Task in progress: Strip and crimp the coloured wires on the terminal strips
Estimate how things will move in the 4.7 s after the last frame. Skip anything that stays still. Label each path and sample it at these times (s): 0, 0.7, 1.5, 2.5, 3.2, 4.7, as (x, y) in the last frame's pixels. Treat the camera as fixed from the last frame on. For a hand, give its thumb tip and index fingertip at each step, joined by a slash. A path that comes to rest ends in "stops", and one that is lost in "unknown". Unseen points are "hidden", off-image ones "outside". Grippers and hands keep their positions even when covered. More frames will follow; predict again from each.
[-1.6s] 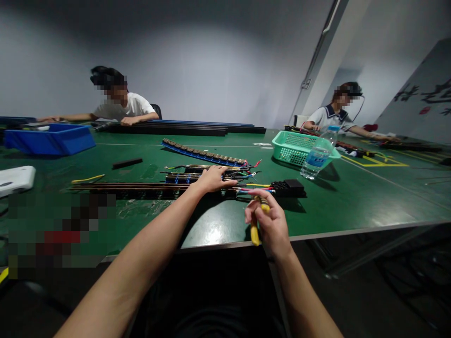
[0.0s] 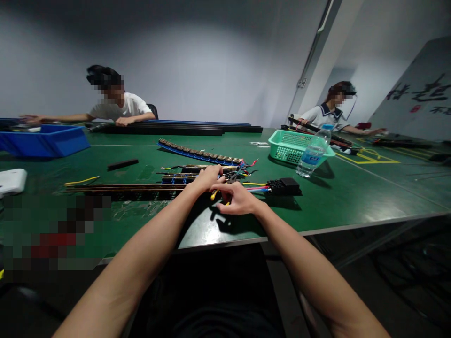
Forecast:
yellow-handled pliers: (222, 194) (260, 163) (230, 182) (257, 161) (241, 170) (247, 165)
right hand: (218, 205)/(210, 191) (267, 158)/(266, 147) (229, 189)/(222, 174) (257, 162)/(259, 149) (240, 172)/(234, 167) (243, 162)/(243, 162)

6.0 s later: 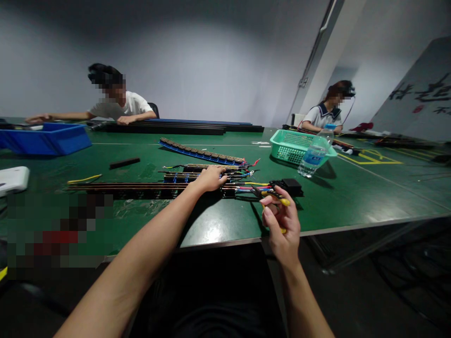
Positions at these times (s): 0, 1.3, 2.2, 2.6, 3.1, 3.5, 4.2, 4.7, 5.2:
yellow-handled pliers: (273, 203) (244, 202) (243, 211) (257, 162) (239, 181) (244, 176) (247, 170) (242, 173) (265, 161)
right hand: (268, 209)/(276, 189) (243, 223)/(229, 206) (224, 231)/(242, 187) (254, 157)/(252, 149) (233, 183)/(228, 174) (238, 175)/(236, 167) (242, 169)/(243, 157) (239, 172)/(234, 164) (267, 153)/(268, 149)

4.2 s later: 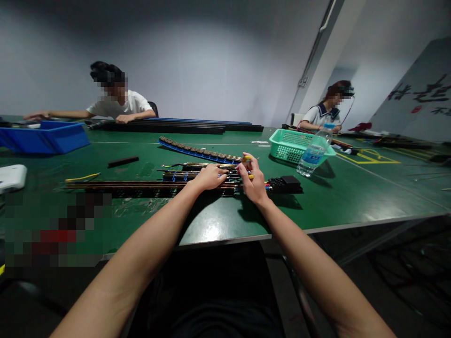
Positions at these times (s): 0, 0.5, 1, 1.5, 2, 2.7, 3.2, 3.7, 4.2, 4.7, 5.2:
yellow-handled pliers: (246, 168) (241, 171) (263, 160) (237, 170) (259, 159) (270, 201) (241, 197) (255, 204) (254, 207) (255, 172) (250, 168)
right hand: (240, 167)/(241, 155) (238, 170)/(233, 163) (265, 152)/(267, 147) (236, 169)/(235, 165) (258, 153)/(261, 150) (269, 210)/(275, 191) (241, 216)/(223, 203) (248, 197)/(249, 200) (250, 197)/(252, 199) (272, 159)/(249, 152) (267, 148)/(240, 156)

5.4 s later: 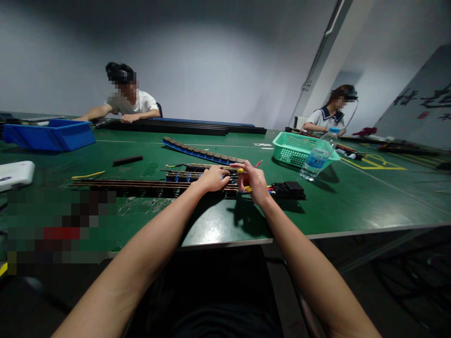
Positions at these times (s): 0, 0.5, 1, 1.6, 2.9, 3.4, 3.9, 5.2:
yellow-handled pliers: (242, 178) (243, 179) (257, 165) (232, 177) (256, 160) (260, 160) (273, 196) (259, 208)
right hand: (244, 161)/(229, 170) (250, 159)/(236, 173) (269, 154)/(255, 152) (228, 175)/(227, 173) (254, 153)/(254, 151) (259, 149)/(259, 151) (288, 193)/(284, 177) (267, 187)/(263, 198)

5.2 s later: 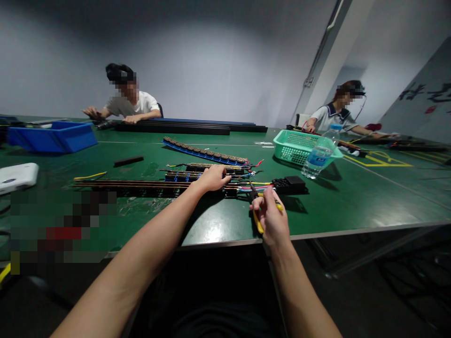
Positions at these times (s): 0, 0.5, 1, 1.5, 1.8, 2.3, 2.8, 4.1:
yellow-handled pliers: (259, 207) (252, 219) (254, 164) (242, 171) (241, 175) (252, 166) (258, 163) (269, 154)
right hand: (266, 185)/(263, 197) (242, 214)/(244, 196) (267, 148)/(250, 148) (243, 167)/(234, 157) (231, 179)/(228, 169) (252, 160)/(248, 155) (268, 152)/(258, 151) (278, 141)/(271, 144)

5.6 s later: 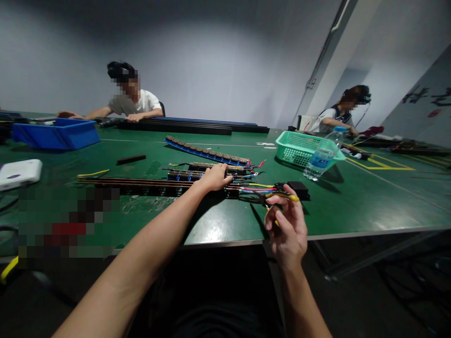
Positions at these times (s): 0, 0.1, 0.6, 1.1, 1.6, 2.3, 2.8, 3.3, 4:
yellow-handled pliers: (276, 201) (268, 201) (250, 202) (258, 206) (262, 206) (263, 159) (247, 171) (248, 172) (260, 164)
right hand: (277, 210)/(285, 187) (264, 210)/(272, 187) (248, 220)/(235, 203) (248, 211)/(254, 205) (279, 195)/(274, 200) (262, 152)/(264, 143) (241, 168)/(241, 161) (243, 166)/(243, 161) (261, 157)/(257, 153)

